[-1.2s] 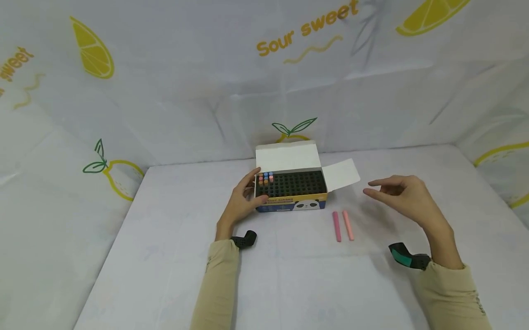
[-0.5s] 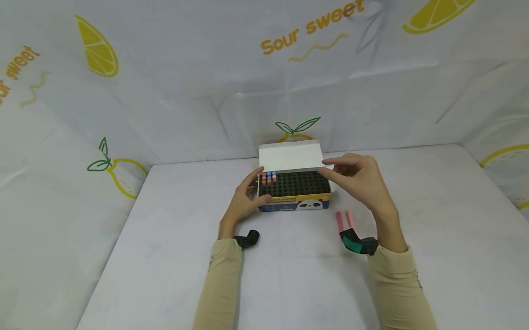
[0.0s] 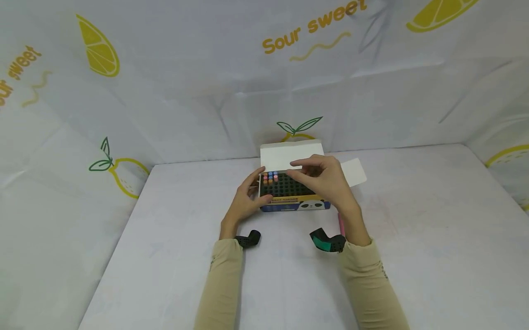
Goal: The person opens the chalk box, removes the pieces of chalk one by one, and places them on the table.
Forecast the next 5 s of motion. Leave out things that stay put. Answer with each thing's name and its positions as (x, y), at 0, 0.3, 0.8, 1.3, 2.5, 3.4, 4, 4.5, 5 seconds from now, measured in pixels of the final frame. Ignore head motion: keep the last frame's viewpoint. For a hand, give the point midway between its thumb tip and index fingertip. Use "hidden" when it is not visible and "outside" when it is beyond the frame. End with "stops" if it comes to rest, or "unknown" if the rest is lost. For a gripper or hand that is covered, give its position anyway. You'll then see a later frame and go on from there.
light pink chalk stick: (276, 178) (276, 178) (276, 178) (275, 177) (275, 177) (276, 172) (278, 173) (278, 178) (299, 189)
right hand: (297, 171) (284, 173) (281, 177) (281, 178) (281, 177) (279, 171) (282, 165) (283, 169) (304, 183)

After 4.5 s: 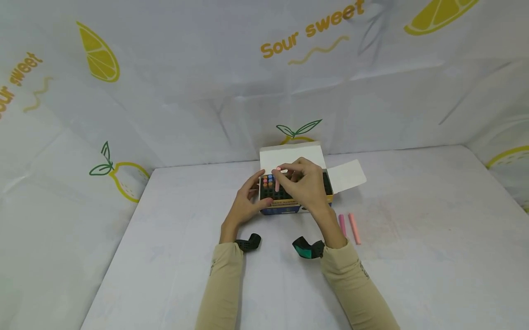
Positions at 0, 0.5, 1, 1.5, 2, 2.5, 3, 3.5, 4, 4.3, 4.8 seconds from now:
light pink chalk stick: (278, 181) (299, 192) (334, 202) (355, 211) (367, 228) stops
right hand: (283, 172) (303, 186) (340, 199) (360, 207) (370, 222) (366, 218) (365, 221) (364, 221) (367, 216) (383, 196) (353, 171)

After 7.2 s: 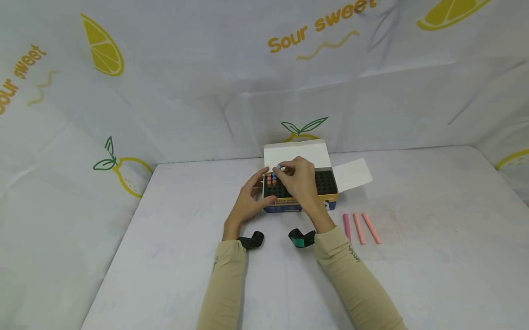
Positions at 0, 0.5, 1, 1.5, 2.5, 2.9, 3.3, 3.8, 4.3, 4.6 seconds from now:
light blue chalk stick: (279, 170) (280, 168) (288, 175) (310, 186) (365, 203) (384, 216) (387, 224) (384, 223) stops
right hand: (282, 168) (284, 160) (294, 167) (315, 180) (371, 195) (386, 207) (390, 215) (387, 211) (384, 214) (383, 215)

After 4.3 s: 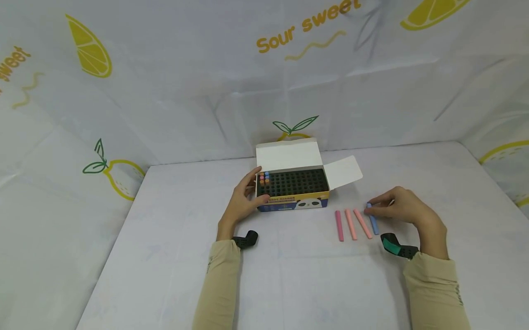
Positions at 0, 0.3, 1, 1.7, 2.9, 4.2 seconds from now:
right hand: (375, 210) (373, 211) (374, 210) (380, 194) (315, 170) (270, 182)

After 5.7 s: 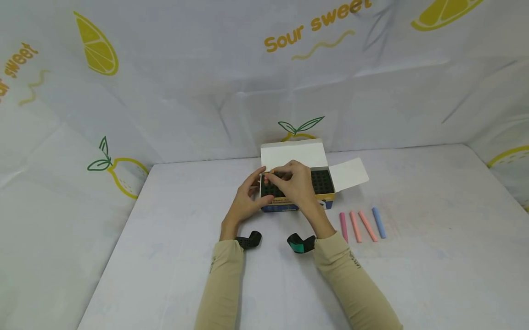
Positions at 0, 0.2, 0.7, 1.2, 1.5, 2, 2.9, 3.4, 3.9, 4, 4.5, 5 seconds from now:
brown chalk stick: (271, 176) (271, 172) (275, 176) (300, 183) (317, 184) (339, 192) (397, 216) (398, 223) (395, 221) stops
right hand: (274, 174) (274, 169) (279, 168) (305, 176) (320, 177) (342, 187) (399, 211) (400, 215) (396, 208) stops

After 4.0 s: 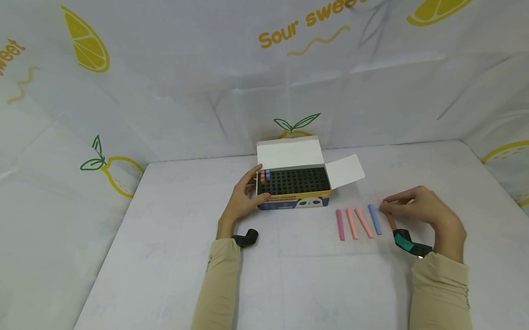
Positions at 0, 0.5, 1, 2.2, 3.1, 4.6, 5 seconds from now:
right hand: (391, 205) (388, 207) (389, 206) (392, 180) (311, 163) (273, 175) (271, 171)

